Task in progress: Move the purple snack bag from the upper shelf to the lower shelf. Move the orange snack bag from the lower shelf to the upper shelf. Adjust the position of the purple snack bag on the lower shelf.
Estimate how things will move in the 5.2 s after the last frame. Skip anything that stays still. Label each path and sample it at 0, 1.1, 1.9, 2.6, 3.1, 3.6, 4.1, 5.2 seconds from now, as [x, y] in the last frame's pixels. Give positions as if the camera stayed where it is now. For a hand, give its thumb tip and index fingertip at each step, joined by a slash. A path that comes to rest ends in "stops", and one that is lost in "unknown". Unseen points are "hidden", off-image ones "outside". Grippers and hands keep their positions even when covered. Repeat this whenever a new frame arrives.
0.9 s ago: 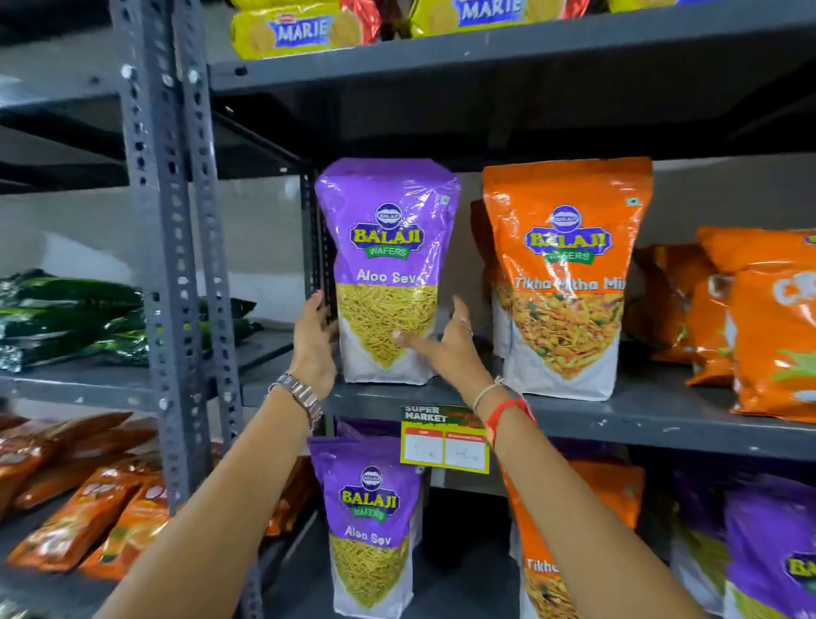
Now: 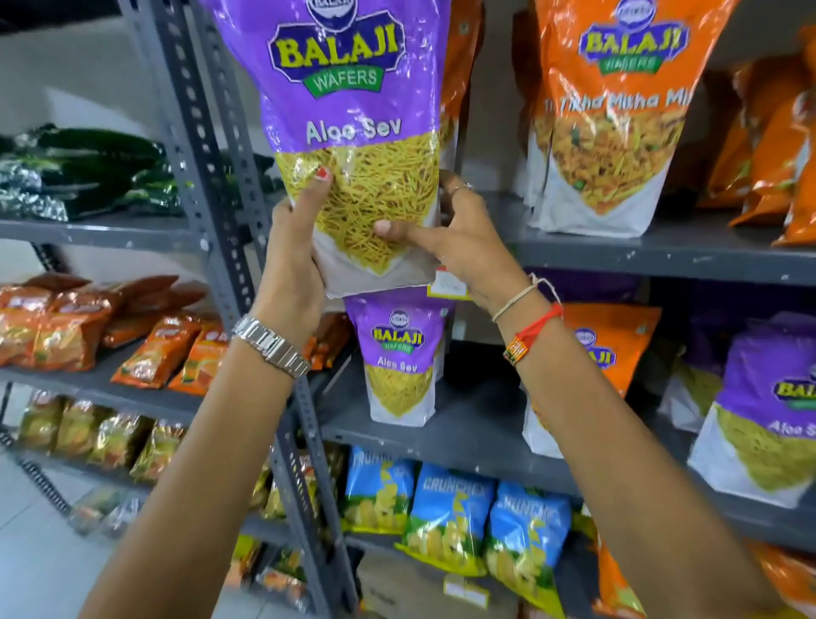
purple Balaji Aloo Sev snack bag: [353, 121] [449, 369] [465, 373] stops
orange Balaji Tikha Mitha Mix snack bag: [589, 370] [589, 370] [577, 366] [602, 385] [576, 198] [435, 60] [400, 101] [418, 155]
left hand: [338, 178]/[341, 183] [458, 440]/[432, 408] [562, 432]/[524, 393] [558, 444]/[546, 415] [520, 298]/[521, 266] [411, 134]/[405, 132] [381, 153]/[376, 149] [431, 397]/[422, 383]
right hand: [374, 228]/[405, 182] [475, 431]/[487, 397] [578, 424]/[622, 396] [585, 455]/[630, 422] [562, 309]/[615, 269] [431, 140]/[478, 123] [399, 156]/[436, 144] [476, 396]/[490, 383]

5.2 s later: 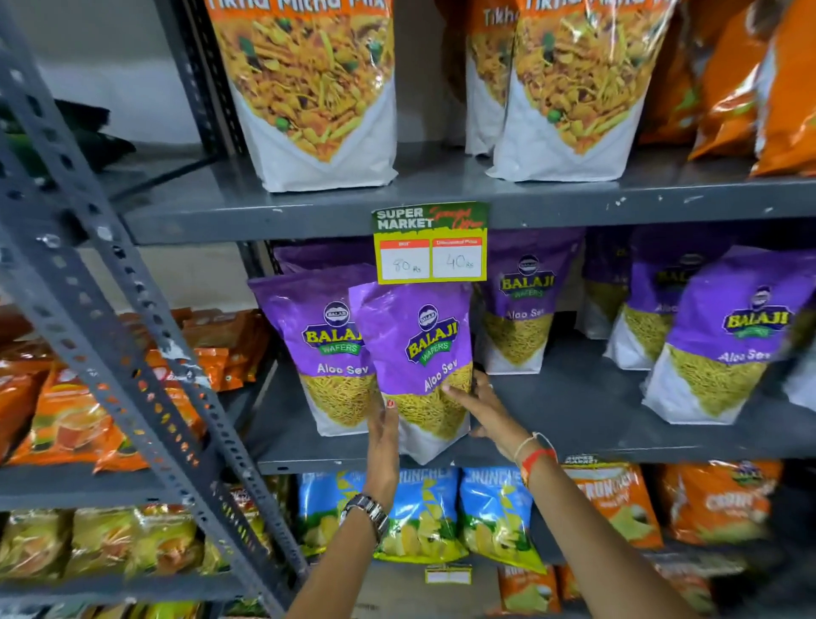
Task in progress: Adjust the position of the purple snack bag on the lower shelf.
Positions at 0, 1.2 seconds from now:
purple Balaji Aloo Sev snack bag: [422, 368] [541, 340]
left hand: [394, 403]/[377, 385] [507, 368]/[508, 358]
right hand: [444, 388]/[454, 368] [544, 367]/[548, 362]

